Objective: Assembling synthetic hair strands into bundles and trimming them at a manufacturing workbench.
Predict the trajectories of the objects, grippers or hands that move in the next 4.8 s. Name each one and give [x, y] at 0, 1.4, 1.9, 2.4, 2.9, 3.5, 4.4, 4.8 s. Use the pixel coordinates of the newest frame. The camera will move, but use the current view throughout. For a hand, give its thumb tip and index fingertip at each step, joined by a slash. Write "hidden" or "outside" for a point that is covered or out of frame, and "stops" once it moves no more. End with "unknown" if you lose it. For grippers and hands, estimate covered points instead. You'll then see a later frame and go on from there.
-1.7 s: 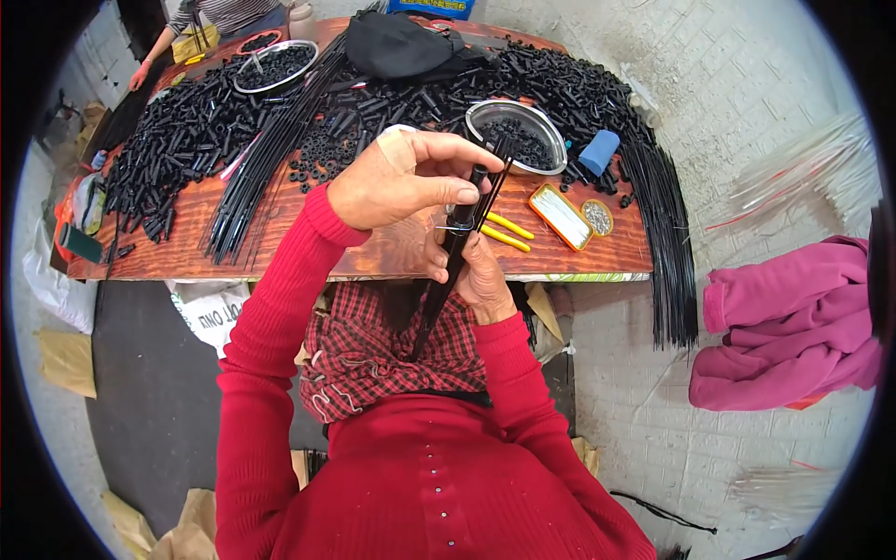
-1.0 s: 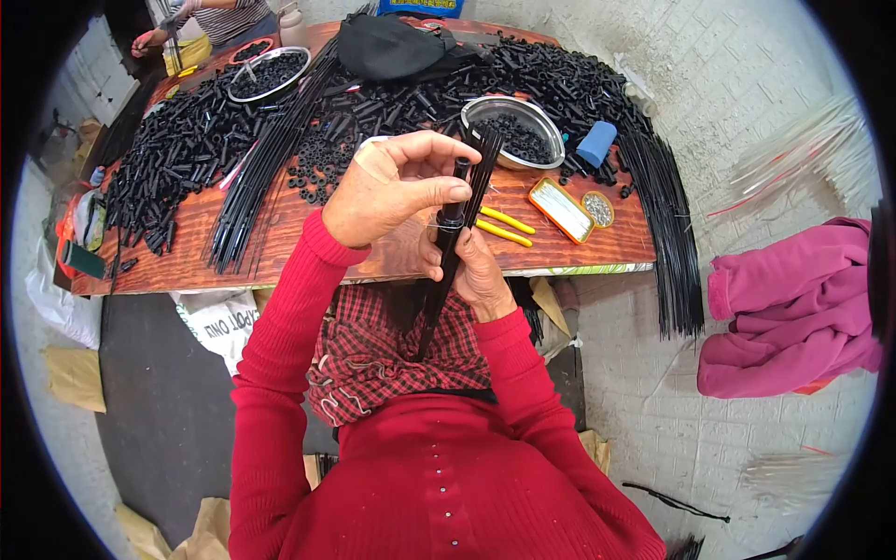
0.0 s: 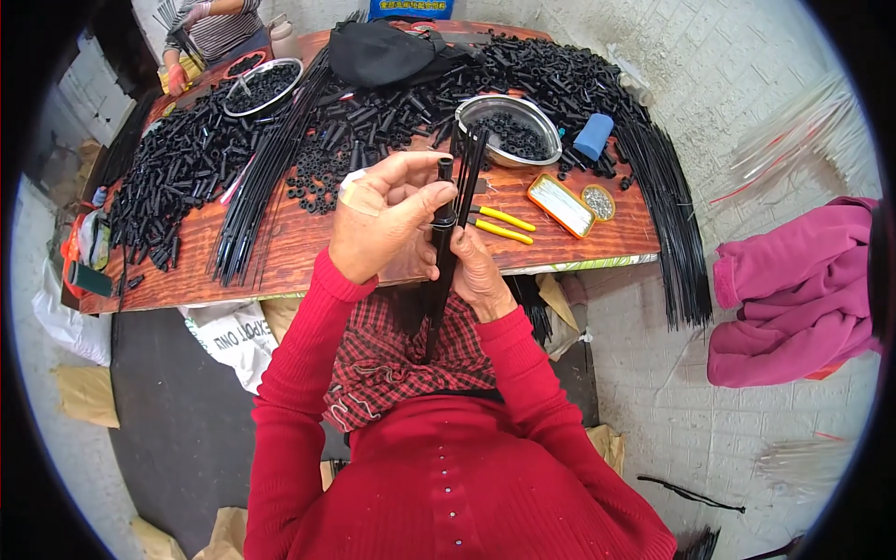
bundle of black rods with plastic hub: [445, 239] [449, 237] [444, 234] [441, 230] [436, 230] [428, 231] stops
left hand: [447, 194]/[444, 159] [440, 233]/[432, 200] [432, 228]/[427, 199] [425, 223]/[425, 195] [413, 217]/[420, 193] [408, 216]/[413, 195] [412, 232]/[419, 190] [409, 232]/[416, 195]
right hand: [463, 231]/[424, 230] [461, 224]/[428, 214] [452, 224]/[424, 214] [448, 222]/[424, 210] [443, 222]/[421, 209] [434, 226]/[415, 215] [427, 231]/[414, 215] [426, 233]/[410, 217]

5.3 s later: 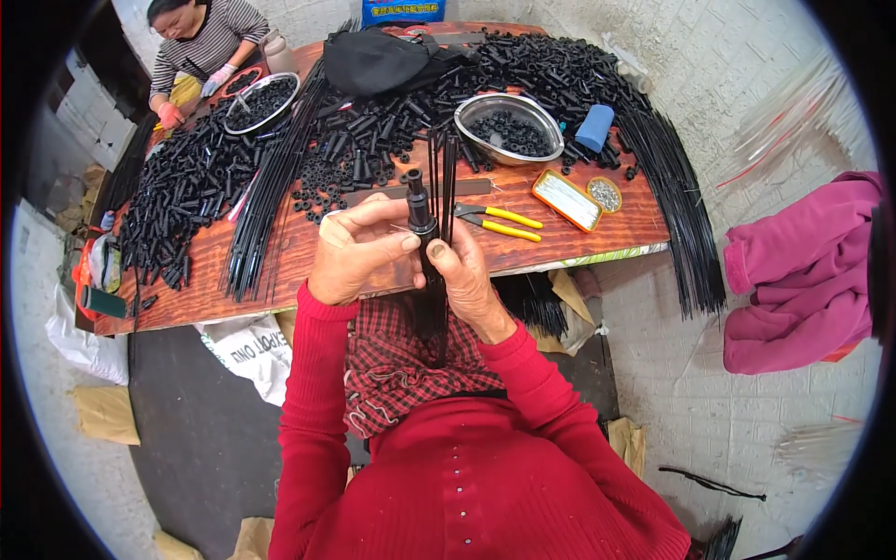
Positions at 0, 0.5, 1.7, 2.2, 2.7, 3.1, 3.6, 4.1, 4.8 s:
left hand: [412, 242]/[417, 207] [410, 236]/[416, 208] [415, 227]/[420, 206] [415, 220]/[424, 213] [416, 222]/[422, 212] [416, 219]/[422, 211] [414, 229]/[420, 216] [426, 242]/[421, 210] [416, 246]/[418, 221]

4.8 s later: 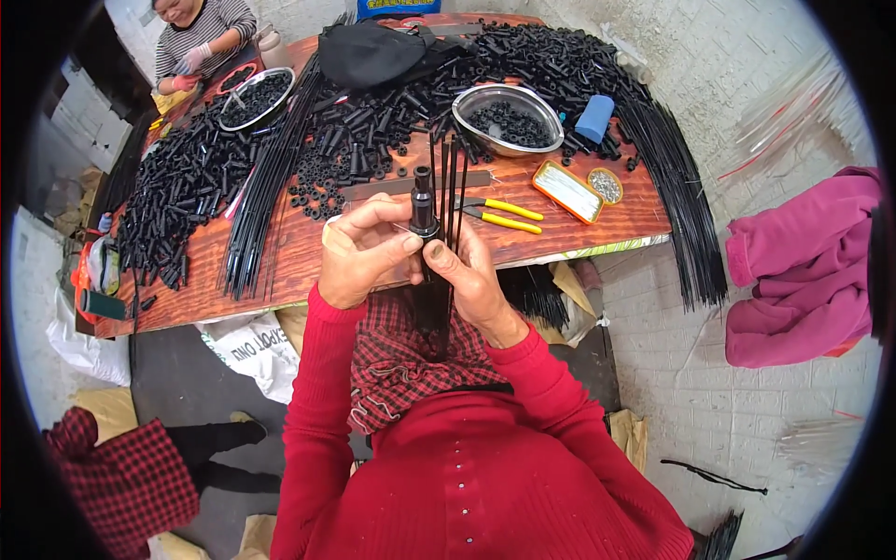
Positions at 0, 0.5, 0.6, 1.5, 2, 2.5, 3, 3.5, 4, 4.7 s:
bundle of black rods with plastic hub: [434, 238] [431, 241] [431, 242] [426, 242] [424, 241] [418, 243] [412, 244] [414, 241] [414, 235] [416, 217]
left hand: [414, 241]/[416, 215] [409, 239]/[413, 210] [409, 241]/[413, 211] [402, 233]/[405, 206] [402, 229]/[405, 207] [393, 237]/[400, 211] [387, 237]/[401, 209] [389, 238]/[402, 208] [395, 222]/[404, 185] [399, 216]/[392, 192]
right hand: [431, 243]/[416, 224] [425, 246]/[412, 231] [423, 246]/[412, 233] [411, 249]/[410, 222] [411, 245]/[411, 224] [411, 252]/[402, 226] [412, 255]/[395, 227] [415, 249]/[396, 226] [410, 245]/[415, 233] [405, 227]/[418, 221]

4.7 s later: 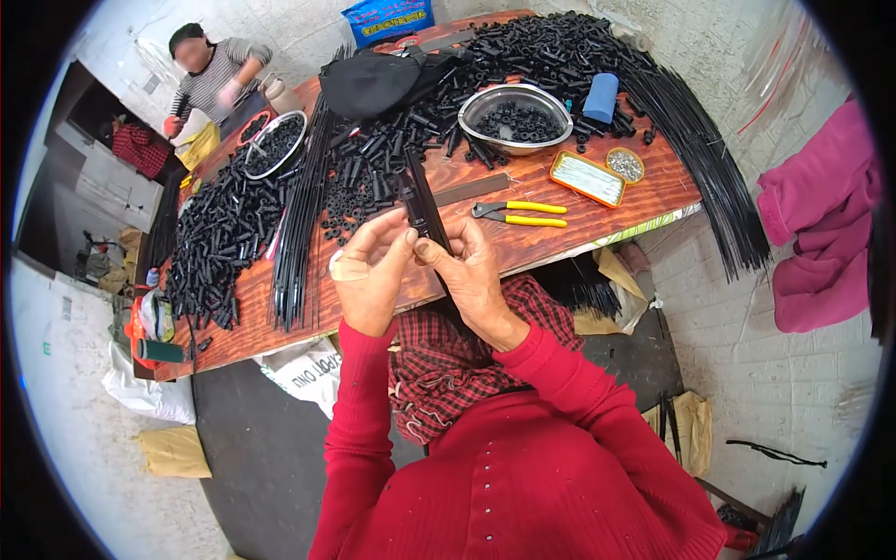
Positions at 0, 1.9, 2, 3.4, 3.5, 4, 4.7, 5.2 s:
bundle of black rods with plastic hub: [430, 234] [402, 277] [401, 279] [398, 278] [399, 276] [392, 283] [379, 286] [380, 292]
left hand: [412, 236]/[403, 215] [391, 272]/[392, 249] [391, 271]/[392, 249] unknown
right hand: [421, 245]/[434, 237] [415, 274]/[421, 277] [415, 276]/[421, 278] [413, 271]/[414, 273] [413, 270]/[415, 272] [408, 278]/[418, 280] [392, 279]/[402, 278] [398, 280]/[405, 291]

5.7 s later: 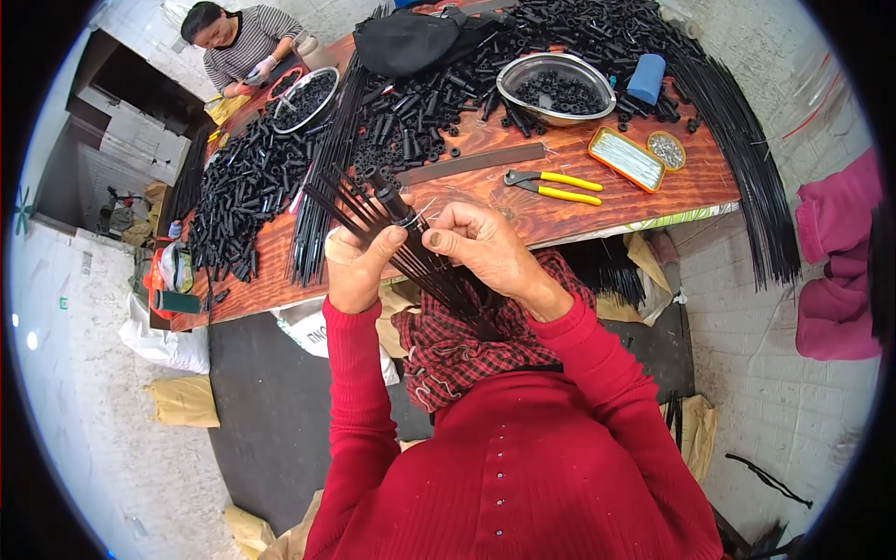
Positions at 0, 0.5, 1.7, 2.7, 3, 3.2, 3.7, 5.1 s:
left hand: [402, 231]/[401, 201] [397, 222]/[396, 195] [395, 217]/[394, 192] [401, 223]/[399, 197] [386, 210]/[386, 184] [387, 213]/[388, 187] stops

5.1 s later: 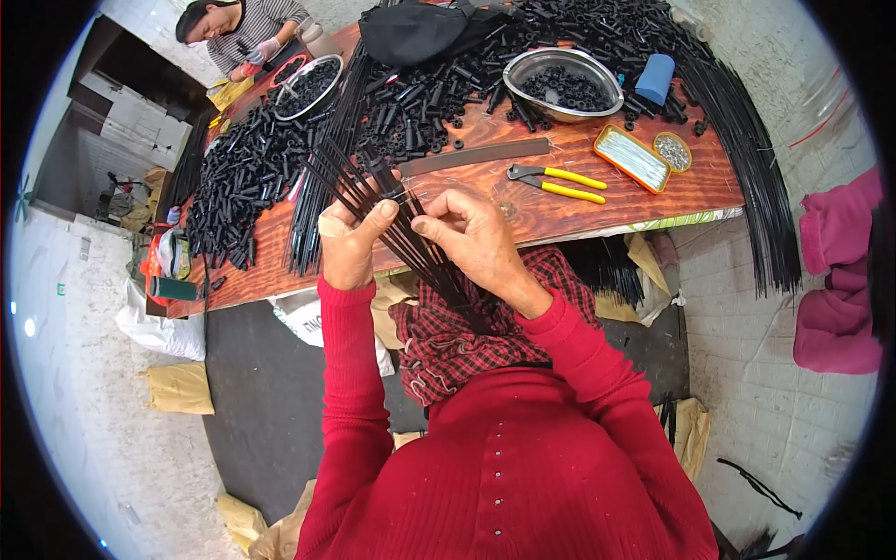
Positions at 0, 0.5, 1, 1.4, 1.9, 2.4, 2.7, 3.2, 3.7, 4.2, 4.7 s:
left hand: [393, 206]/[389, 178] [399, 209]/[395, 182] [376, 223]/[384, 188] [369, 224]/[379, 188] [377, 219]/[378, 194] [376, 220]/[374, 193] [377, 219]/[373, 193] [376, 226]/[373, 198] [377, 232]/[376, 199] [377, 230]/[383, 202] [379, 221]/[380, 192]
right hand: [420, 221]/[428, 224] [419, 224]/[433, 228] [417, 226]/[428, 230] [413, 229]/[426, 232] [412, 233]/[422, 235] [410, 237]/[416, 240] [412, 236]/[414, 239] [409, 237]/[411, 240] [410, 239]/[414, 246] [409, 244]/[416, 251] [409, 237]/[422, 242]

